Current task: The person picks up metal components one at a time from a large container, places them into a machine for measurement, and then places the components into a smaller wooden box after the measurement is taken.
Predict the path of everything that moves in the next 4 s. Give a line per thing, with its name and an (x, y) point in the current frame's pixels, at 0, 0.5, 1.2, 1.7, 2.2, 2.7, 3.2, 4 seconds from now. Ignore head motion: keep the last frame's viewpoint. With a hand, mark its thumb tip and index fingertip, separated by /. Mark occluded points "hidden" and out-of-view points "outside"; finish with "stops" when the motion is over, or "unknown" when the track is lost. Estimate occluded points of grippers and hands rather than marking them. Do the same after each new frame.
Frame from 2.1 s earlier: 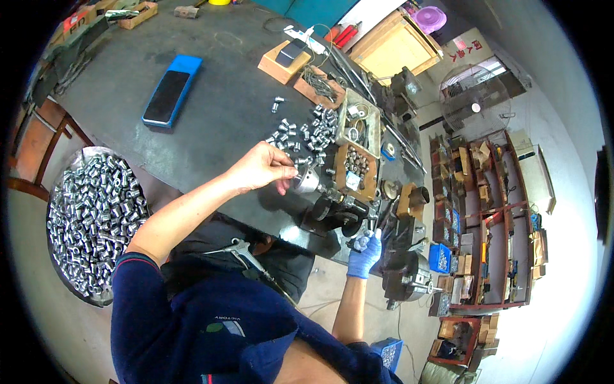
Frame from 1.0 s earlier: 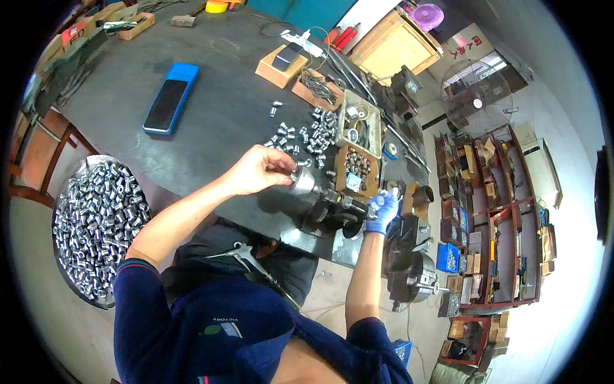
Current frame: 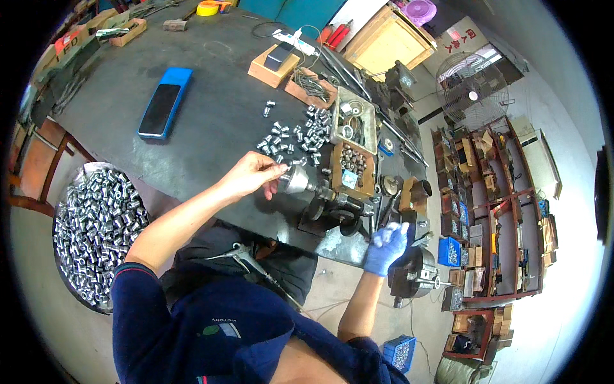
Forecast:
machine hand crank: (384, 236) (384, 196) (365, 216) (362, 233) (362, 236) (391, 210) (368, 212) (365, 229)
small silver metal fitting: (284, 175) (237, 175) hidden hidden hidden hidden hidden hidden
small silver metal fitting: (261, 145) (261, 145) (263, 143) (257, 146) (287, 173) stops
left hand: (287, 167)/(278, 182) (234, 173)/(231, 176) (255, 144)/(258, 140) (257, 151)/(256, 148) (284, 178)/(288, 172) (283, 182)/(289, 171) (285, 179)/(289, 171) (289, 168)/(288, 172)
right hand: (409, 224)/(393, 228) (401, 188)/(392, 194) (372, 211)/(365, 205) (376, 221)/(368, 223) (382, 225)/(370, 229) (415, 201)/(400, 205) (374, 202)/(365, 198) (381, 218)/(371, 221)

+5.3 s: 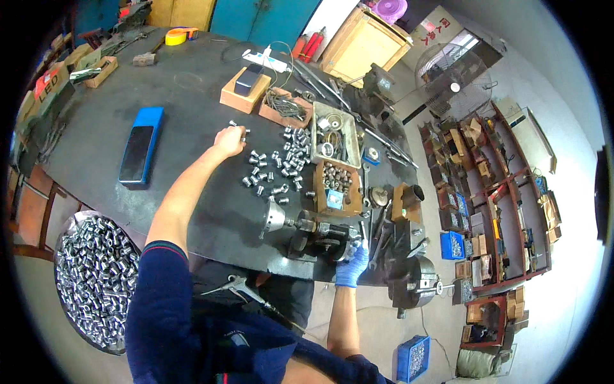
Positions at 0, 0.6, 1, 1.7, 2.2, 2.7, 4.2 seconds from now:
machine hand crank: (353, 250) (355, 252) (356, 253) (370, 257) (373, 208) (363, 255) (363, 256)
small silver metal fitting: (243, 138) (242, 199) (262, 213) (260, 217) (263, 215) (262, 215) (254, 214)
left hand: (244, 144)/(242, 138) (240, 195)/(246, 188) (261, 210)/(267, 206) (261, 210)/(265, 211) (262, 216)/(266, 206) (261, 217)/(265, 208) (249, 206)/(250, 205)
right hand: (370, 240)/(359, 243) (370, 240)/(360, 239) (373, 242)/(362, 245) (390, 244)/(376, 248) (385, 198)/(376, 203) (381, 242)/(367, 248) (381, 243)/(369, 245)

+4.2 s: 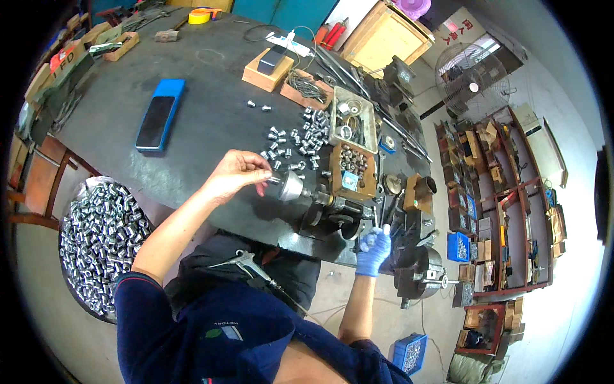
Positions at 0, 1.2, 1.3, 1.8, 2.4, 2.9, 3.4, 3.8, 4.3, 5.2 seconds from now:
machine hand crank: (372, 239) (361, 231) (362, 233) (363, 237) (367, 243) (393, 203) (389, 203) (388, 196) (389, 200) (359, 251)
small silver metal fitting: (251, 104) (251, 104) (258, 94) (261, 139) (269, 184) (270, 185) (275, 184) (282, 186) (288, 191) (305, 208)
left hand: (267, 174)/(268, 175) (242, 108)/(247, 98) (249, 107)/(253, 98) (254, 152)/(255, 150) (280, 186)/(284, 178) (281, 176)/(280, 176) (282, 171)/(281, 176) (280, 172)/(278, 173) (279, 172)/(277, 174) (260, 185)/(261, 182)
right hand: (391, 227)/(379, 229) (379, 225)/(368, 226) (379, 228)/(368, 228) (383, 227)/(371, 227) (389, 232)/(377, 236) (414, 193)/(403, 196) (407, 193)/(399, 195) (405, 185)/(395, 189) (405, 187)/(397, 190) (369, 248)/(366, 248)

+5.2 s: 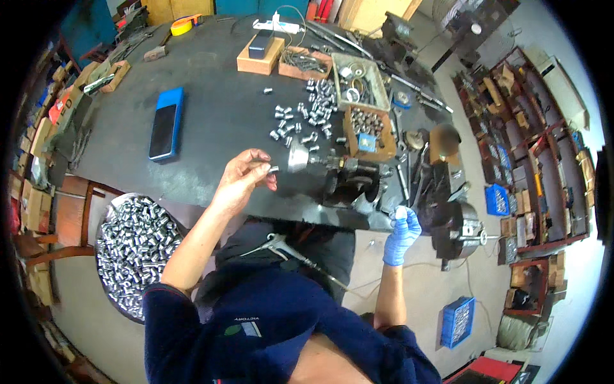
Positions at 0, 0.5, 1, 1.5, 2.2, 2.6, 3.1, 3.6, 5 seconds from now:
silver air blow gun: (280, 246) (274, 241) (337, 266) (325, 259) (315, 259) (317, 253) (316, 249) (283, 247) (275, 247)
machine hand crank: (389, 214) (380, 202) (380, 202) (380, 202) (380, 202) (380, 202) (380, 202) (380, 202) (395, 187)
small silver metal fitting: (273, 169) (251, 209) (260, 230) (254, 229) (254, 231) (254, 236) (237, 225) (266, 176) (293, 154)
left hand: (267, 164)/(269, 161) (244, 213)/(250, 201) (261, 238)/(260, 224) (252, 226)/(256, 230) (246, 221)/(259, 232) (259, 244)/(254, 231) (243, 230)/(237, 226) (267, 182)/(264, 172) (292, 155)/(292, 154)
right hand: (398, 210)/(395, 211) (281, 255)/(286, 245) (327, 279)/(330, 278) (316, 272)/(324, 274) (308, 272)/(319, 273) (308, 267)/(316, 267) (309, 265)/(313, 260) (314, 253)/(312, 246) (407, 179)/(398, 178)

